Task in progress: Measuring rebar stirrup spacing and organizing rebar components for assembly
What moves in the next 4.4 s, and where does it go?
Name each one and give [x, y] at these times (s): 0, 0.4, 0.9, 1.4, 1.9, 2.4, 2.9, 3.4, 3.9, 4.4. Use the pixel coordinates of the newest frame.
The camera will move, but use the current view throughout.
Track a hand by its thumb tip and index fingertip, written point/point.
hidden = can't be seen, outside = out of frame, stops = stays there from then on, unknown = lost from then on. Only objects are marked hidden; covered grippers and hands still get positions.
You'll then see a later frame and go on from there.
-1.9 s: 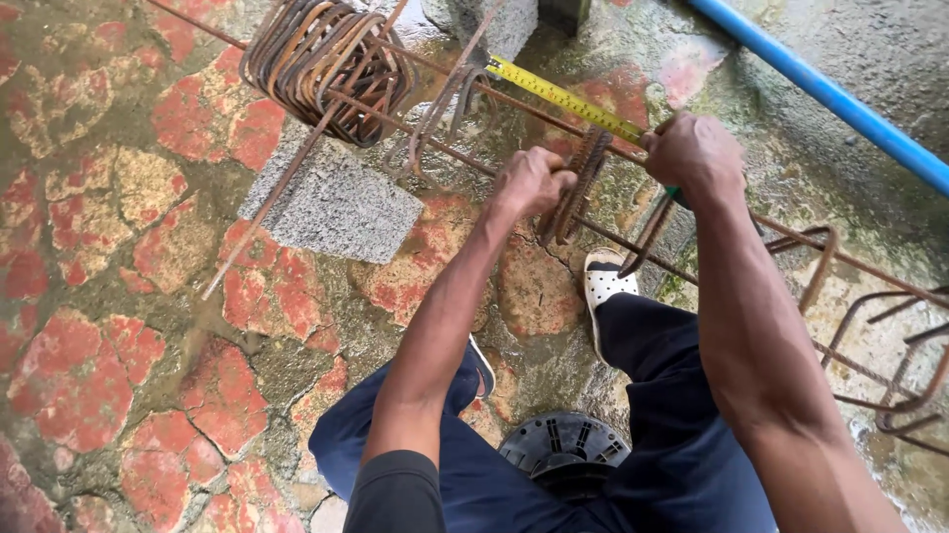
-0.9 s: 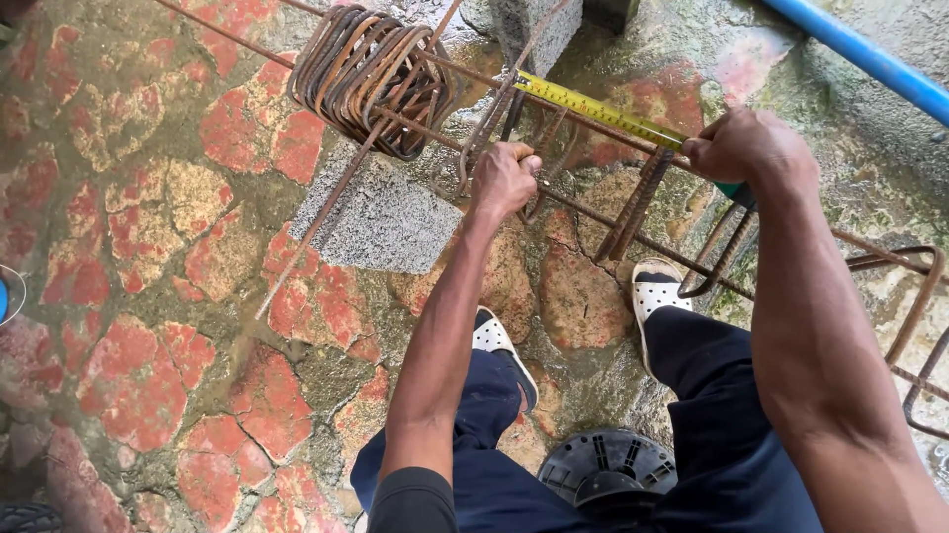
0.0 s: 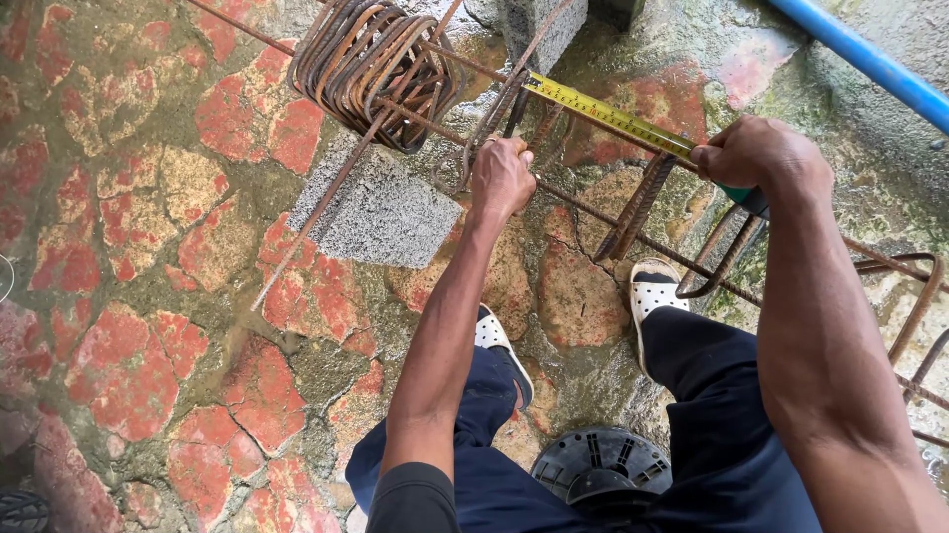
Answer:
tape measure with yellow blade: [740, 188] [741, 189] [739, 188] [746, 194] [763, 188] [790, 198] [797, 200] [799, 196] [786, 198] [784, 198]
rusty square rebar stirrup: [632, 204] [632, 204] [632, 204] [641, 205] [633, 198] [627, 197] [637, 188] [602, 165] [590, 172] [582, 169]
left hand: [521, 161]/[527, 160] [519, 160]/[525, 156] [519, 158]/[524, 151] [643, 214]/[632, 203] [626, 196]/[627, 189] [615, 199]/[628, 189] [628, 197]/[626, 193] [599, 170]/[595, 173] [580, 165]/[577, 156] [570, 168]/[570, 167]
right hand: [689, 155]/[701, 168] [687, 155]/[708, 167] [687, 154]/[704, 168] [690, 158]/[706, 174] [709, 148]/[719, 170] [737, 172]/[748, 182] [740, 165]/[755, 178] [742, 154]/[752, 184] [731, 168]/[743, 183] [729, 169]/[739, 180]

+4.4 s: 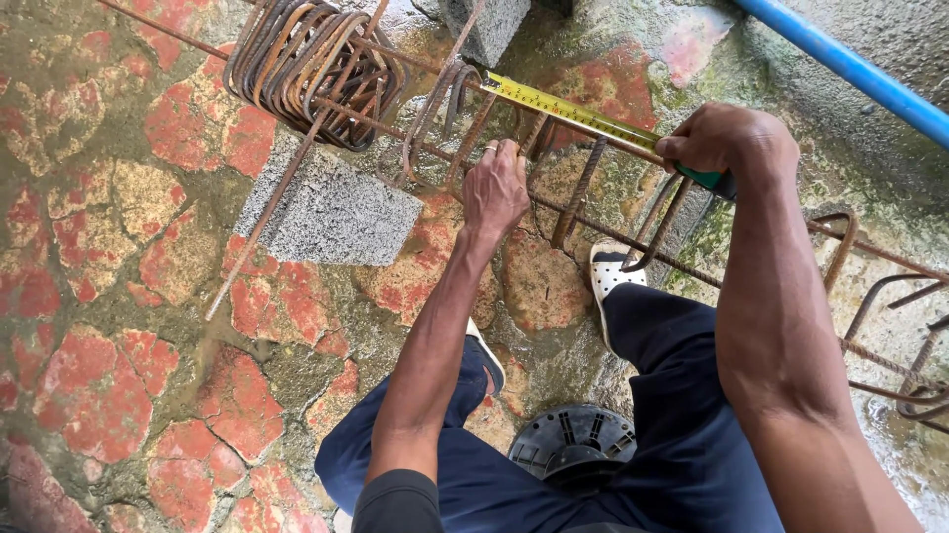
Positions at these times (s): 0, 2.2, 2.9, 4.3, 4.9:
rusty square rebar stirrup: [525, 157] [516, 143] [504, 161] [510, 153] [515, 158]
left hand: [514, 157]/[515, 156] [503, 162]/[503, 158] [538, 187]/[540, 180] [488, 190]/[484, 161] [489, 202]/[489, 164]

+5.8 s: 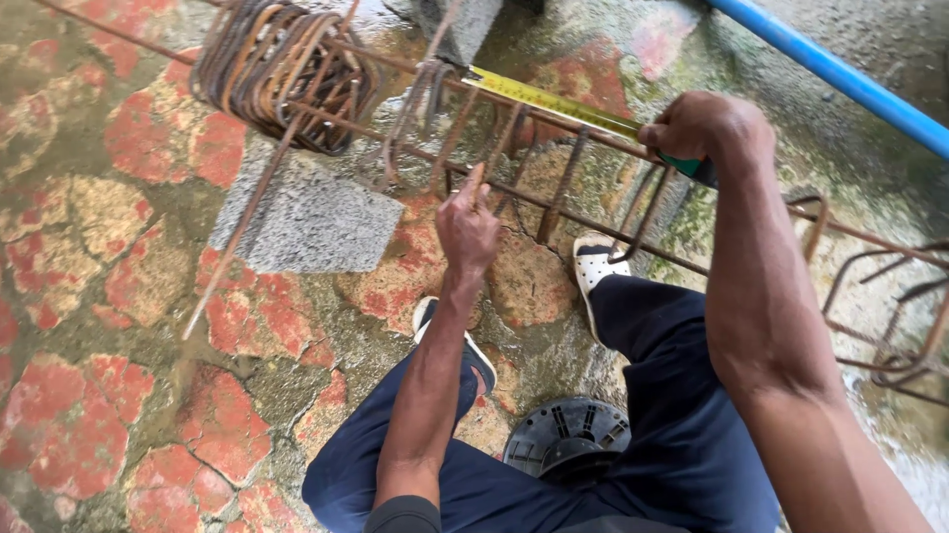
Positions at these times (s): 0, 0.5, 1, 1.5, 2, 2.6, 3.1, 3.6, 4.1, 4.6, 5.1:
tape measure with yellow blade: [691, 161] [916, 288] outside outside outside outside [691, 501] [630, 466] [639, 473] [650, 473] [635, 455]
left hand: [482, 189]/[475, 167] [465, 189]/[448, 161] [436, 198]/[441, 197] [416, 245]/[423, 234] [391, 296]/[398, 280] [515, 402]/[533, 341] [543, 389]/[547, 393] [618, 439]/[604, 422] [606, 420]/[606, 405] [634, 489]/[638, 382] [660, 530]/[641, 388]
right hand: [635, 134]/[657, 145] [885, 222]/[869, 249] outside outside outside [730, 495]/[711, 501] [640, 462]/[643, 433] [586, 447]/[599, 374] [596, 448]/[608, 381] [644, 448]/[646, 378] [688, 428]/[641, 362]

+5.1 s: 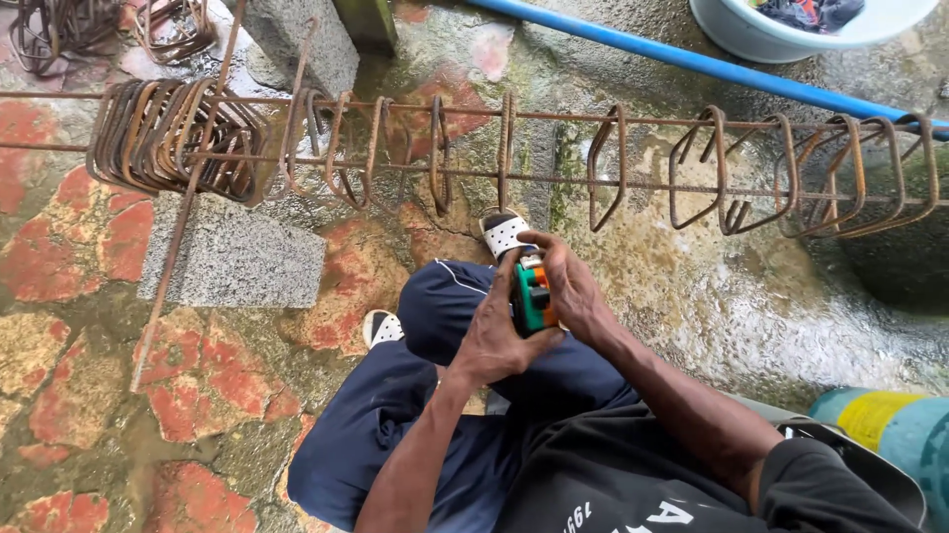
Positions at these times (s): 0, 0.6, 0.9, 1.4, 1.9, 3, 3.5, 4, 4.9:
tape measure with yellow blade: [534, 295] [329, 265] [291, 276] [301, 271] [299, 272] [291, 276] [289, 278] [286, 280] [282, 284]
rusty rebar stirrup pair: [506, 151] [507, 149] [511, 150] [533, 148] [542, 151] [532, 151] [542, 150] stops
left hand: [566, 335]/[519, 242] [333, 270]/[315, 239] [284, 288]/[278, 244] [291, 284]/[289, 250] [293, 282]/[282, 249] [288, 288]/[279, 260] [285, 290]/[273, 260] [283, 290]/[273, 262] [281, 299]/[269, 265]
right hand: [555, 250]/[521, 235] [511, 117]/[512, 124] [511, 139]/[507, 127] [531, 136]/[535, 117] [549, 137]/[550, 122] [513, 113]/[517, 100] [435, 129]/[437, 130] [438, 130]/[439, 129] [547, 123]/[552, 121]

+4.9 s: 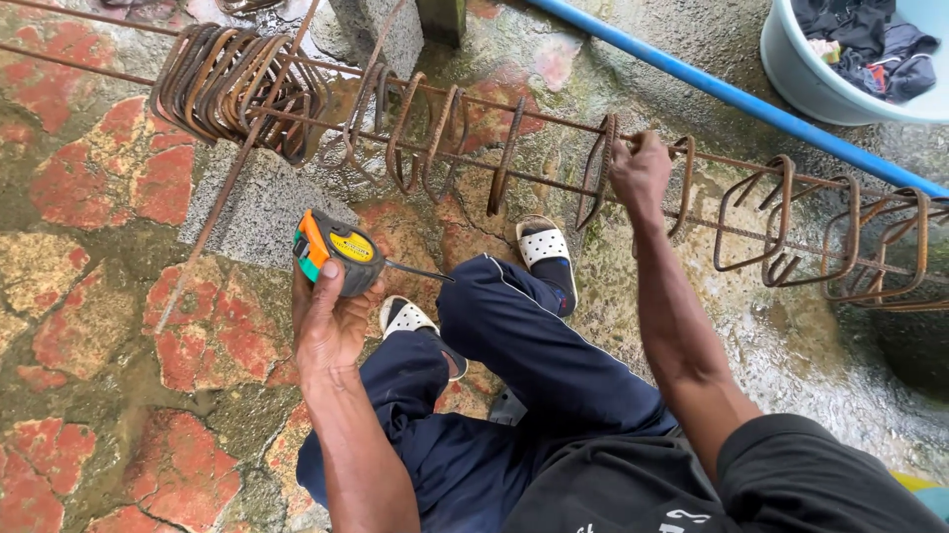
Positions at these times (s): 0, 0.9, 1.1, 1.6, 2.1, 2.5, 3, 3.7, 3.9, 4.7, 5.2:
tape measure with yellow blade: [338, 253] [358, 250] [340, 256] [254, 294] [368, 302] [365, 305] [317, 308] [258, 293] [253, 288] [226, 361] [244, 276]
left hand: [336, 268]/[326, 232] [353, 254]/[344, 232] [325, 260]/[331, 235] [183, 304]/[263, 254] [342, 298]/[343, 270] [339, 314]/[318, 282] [289, 327]/[272, 304] [221, 309]/[245, 305] [220, 289]/[234, 292] [171, 526]/[183, 531] outside
right hand: [611, 139]/[615, 138] [585, 153]/[588, 150] [601, 147]/[614, 139] [546, 293]/[539, 270] [426, 313]/[406, 260] [359, 280]/[347, 300] [321, 315]/[312, 293] [226, 277]/[235, 300] [230, 275]/[236, 296] [178, 350]/[203, 360] [209, 197]/[243, 228]

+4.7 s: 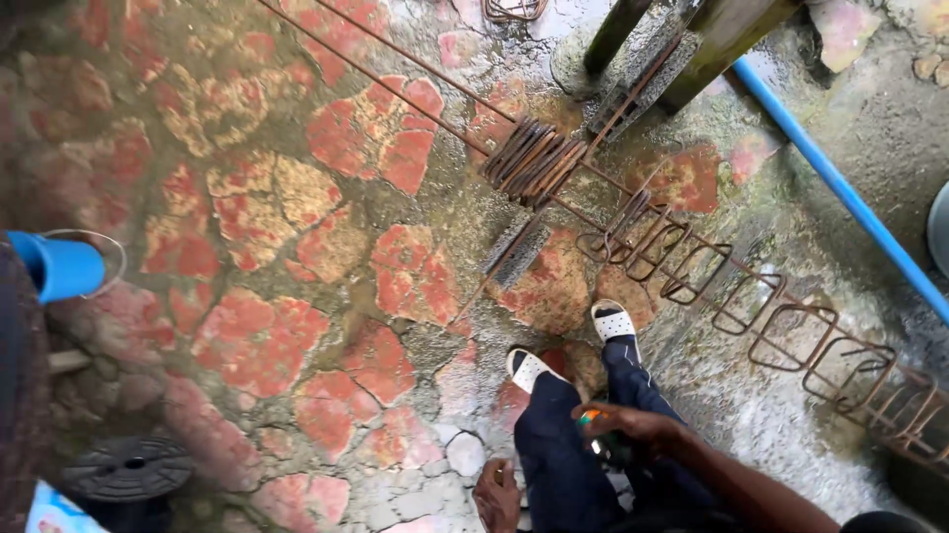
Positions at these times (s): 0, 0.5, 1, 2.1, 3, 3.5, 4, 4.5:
tape measure with yellow blade: [602, 434] [622, 405] [536, 431] [346, 518] [426, 375] [455, 295] [475, 271] [510, 231]
left hand: [509, 459]/[509, 461] [431, 525]/[429, 528] [324, 466]/[333, 456] [174, 310]/[182, 317] [228, 248]/[228, 256] [266, 162]/[269, 171] [293, 33]/[282, 44] [403, 76]/[397, 84]
right hand: [589, 426]/[572, 415] [622, 370]/[603, 359] [512, 396]/[514, 395] [344, 478]/[350, 473] [451, 371]/[446, 358] [476, 286]/[456, 279] [471, 256]/[484, 279] [494, 208]/[512, 244]

